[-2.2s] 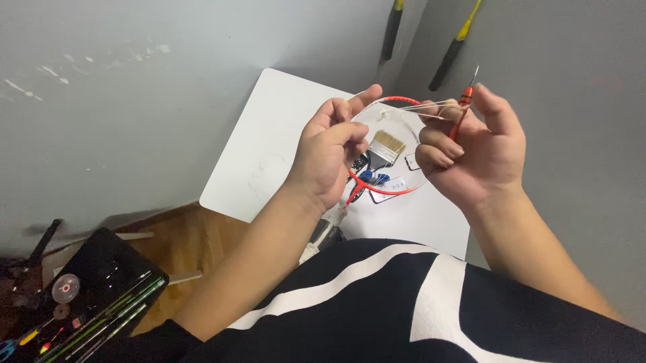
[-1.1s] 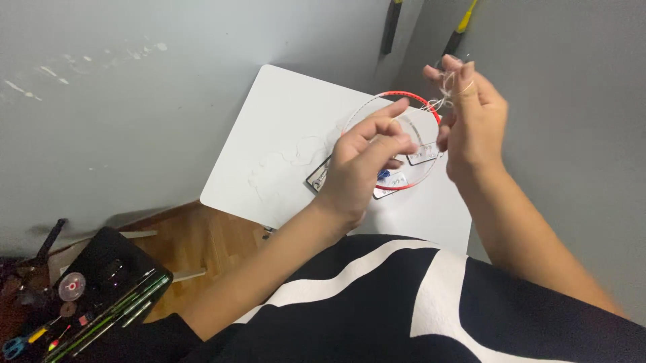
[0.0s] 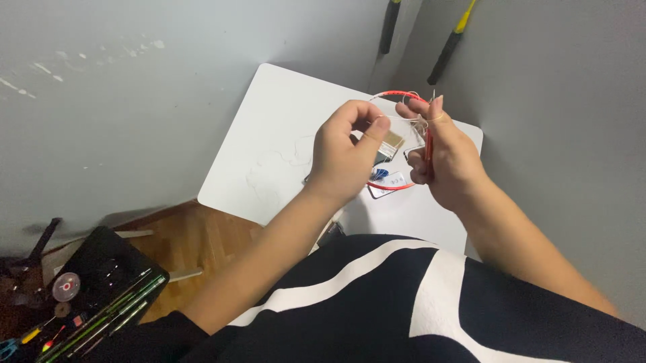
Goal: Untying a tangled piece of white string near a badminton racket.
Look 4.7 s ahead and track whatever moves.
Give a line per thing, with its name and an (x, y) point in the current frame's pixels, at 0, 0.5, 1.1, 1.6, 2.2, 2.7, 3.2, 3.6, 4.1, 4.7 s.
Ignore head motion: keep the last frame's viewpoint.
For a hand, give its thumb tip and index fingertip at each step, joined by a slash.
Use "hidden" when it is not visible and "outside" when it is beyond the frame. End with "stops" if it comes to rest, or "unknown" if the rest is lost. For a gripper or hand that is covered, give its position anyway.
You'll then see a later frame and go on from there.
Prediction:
tangled white string: (416, 121) (412, 104) (406, 132) (376, 132) (381, 131) (331, 130) (284, 129) (255, 133) (224, 94) (261, 95)
red-handled awl: (429, 141) (413, 152) (428, 126) hidden hidden (495, 93) (385, 157) (301, 189) (310, 182) (323, 172)
left hand: (386, 121)/(382, 125) (402, 141)/(403, 113) (397, 146)/(384, 155) (341, 97)/(327, 108) (342, 138)/(326, 143) (273, 146)/(263, 151) (274, 113)/(282, 129) (241, 103)/(253, 123) (213, 97)/(232, 108) (217, 86)/(239, 95)
right hand: (444, 97)/(406, 105) (432, 109)/(392, 113) (415, 128)/(419, 99) (386, 157)/(387, 141) (394, 147)/(391, 133) (479, 112)/(478, 109) (376, 160)/(381, 164) (310, 190)/(308, 188) (320, 182)/(314, 176) (302, 111)/(303, 98)

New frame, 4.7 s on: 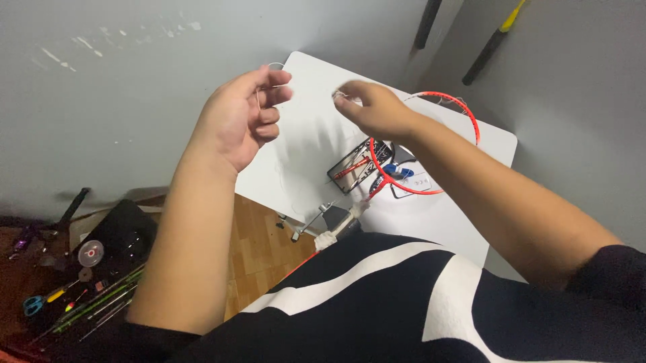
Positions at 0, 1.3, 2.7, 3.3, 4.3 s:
tangled white string: (303, 81) (396, 81) (426, 75) (462, 71) (432, 85)
left hand: (263, 68)/(283, 79) (320, 142)/(317, 126) (374, 77)/(372, 67) (326, 92)/(312, 91) (392, 82)/(398, 88)
right hand: (340, 100)/(342, 87) (406, 103)/(398, 91) (434, 87)/(446, 79) (460, 84)/(475, 78) (435, 102)/(443, 91)

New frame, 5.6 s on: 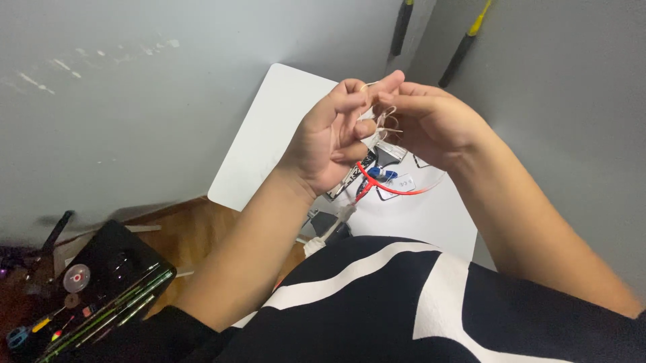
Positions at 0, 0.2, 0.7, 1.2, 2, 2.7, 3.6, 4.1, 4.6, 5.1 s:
tangled white string: (385, 119) (384, 115) (404, 119) (403, 110) (374, 126) (370, 121) (374, 115) (397, 114) (390, 138) (405, 164)
left hand: (355, 95)/(357, 100) (347, 79)/(350, 94) (391, 123)/(375, 125) (399, 132)/(382, 75) (365, 123)/(360, 110) (363, 115)/(362, 95) (368, 117)/(361, 87) (371, 125)/(387, 118) (377, 144)/(390, 135) (401, 158)/(397, 159)
right hand: (387, 93)/(374, 102) (402, 85)/(391, 90) (427, 82)/(426, 94) (424, 77)/(421, 99) (392, 101)/(392, 102) (369, 137)/(376, 120) (380, 118)/(388, 108) (409, 109)/(413, 100) (398, 130)/(398, 109) (412, 127)/(416, 117)

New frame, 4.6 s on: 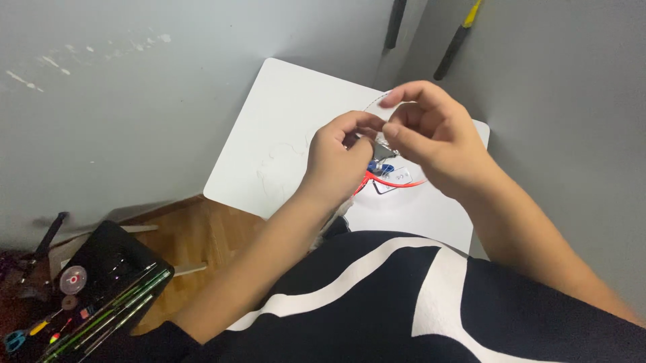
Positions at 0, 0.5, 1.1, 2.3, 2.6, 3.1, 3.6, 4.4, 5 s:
tangled white string: (384, 136) (399, 162) (387, 124) (323, 132) (340, 129) (391, 98) (381, 70) (383, 46) (392, 63)
left hand: (371, 141)/(384, 133) (394, 156)/(391, 157) (368, 122)/(375, 120) (312, 107)/(325, 110) (319, 112)/(334, 117) (333, 110)/(339, 117) (314, 57)/(325, 62) (329, 44)/(336, 52) (331, 32)/(340, 40)
right hand: (391, 127)/(391, 107) (405, 124)/(409, 114) (408, 122)/(403, 115) (348, 136)/(348, 128) (357, 122)/(359, 125) (411, 100)/(407, 115) (414, 75)/(395, 90) (508, 76)/(490, 93) (539, 66)/(526, 91)

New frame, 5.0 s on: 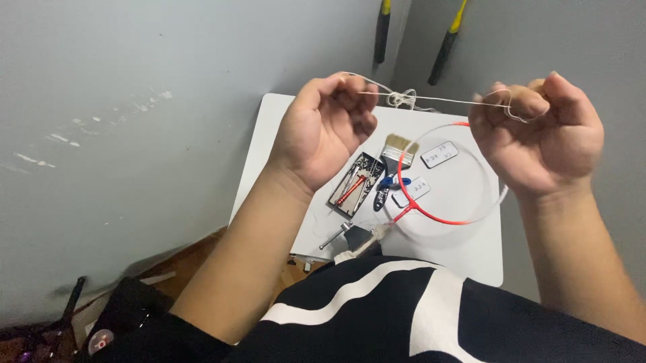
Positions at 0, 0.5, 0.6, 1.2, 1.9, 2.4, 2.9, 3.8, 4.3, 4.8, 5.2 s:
tangled white string: (402, 99) (370, 111) (366, 113) (385, 138) (417, 130) (414, 133) (411, 128) (427, 120) (414, 131) (391, 133) (327, 153)
left hand: (336, 80)/(348, 87) (320, 82)/(325, 95) (324, 85)/(325, 106) (350, 99)/(347, 126) (374, 110)/(371, 123) (383, 132)/(370, 126) (387, 133)/(375, 125) (408, 134)/(395, 118) (386, 128)/(380, 117) (378, 159)/(378, 153) (303, 144)/(302, 138)
right hand: (550, 77)/(544, 105) (530, 74)/(527, 106) (507, 80)/(495, 104) (419, 134)/(435, 120) (441, 114)/(436, 123) (478, 91)/(462, 119) (493, 90)/(474, 104) (463, 87)/(429, 72) (437, 117)/(409, 96) (396, 131)/(397, 122) (407, 139)/(402, 148)

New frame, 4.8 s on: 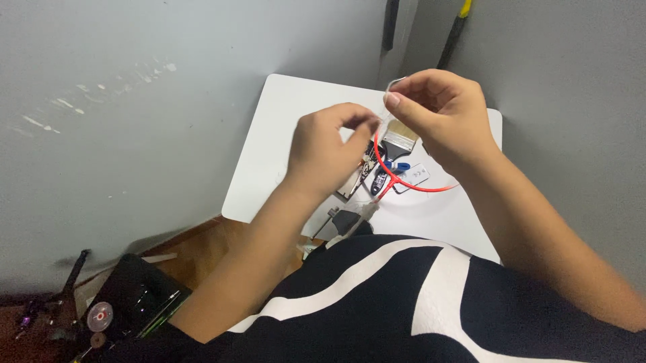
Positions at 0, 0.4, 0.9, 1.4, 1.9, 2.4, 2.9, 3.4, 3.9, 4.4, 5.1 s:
tangled white string: (389, 101) (325, 123) (321, 132) (341, 86) (352, 80) (378, 72) (394, 74) (392, 75) (398, 77) (413, 73) (418, 71)
red-handled awl: (348, 170) (348, 170) (348, 170) (370, 137) (394, 101) (424, 134) (424, 96) (430, 102) (421, 104) (434, 112) (428, 117)
left hand: (373, 127)/(375, 122) (300, 112)/(300, 107) (313, 111)/(307, 109) (333, 107)/(323, 89) (344, 100)/(340, 87) (369, 95)/(370, 89) (380, 94)/(359, 79) (383, 95)/(360, 87) (386, 98)/(365, 99) (402, 93)/(409, 98) (412, 90)/(404, 110)
right hand: (394, 98)/(395, 91) (406, 112)/(402, 123) (358, 166)/(349, 161) (340, 185)/(338, 179) (397, 108)/(389, 111) (436, 140)/(425, 126) (424, 119)/(408, 100) (421, 120)/(409, 103) (415, 119)/(403, 99) (437, 104)/(409, 125) (450, 104)/(425, 124)

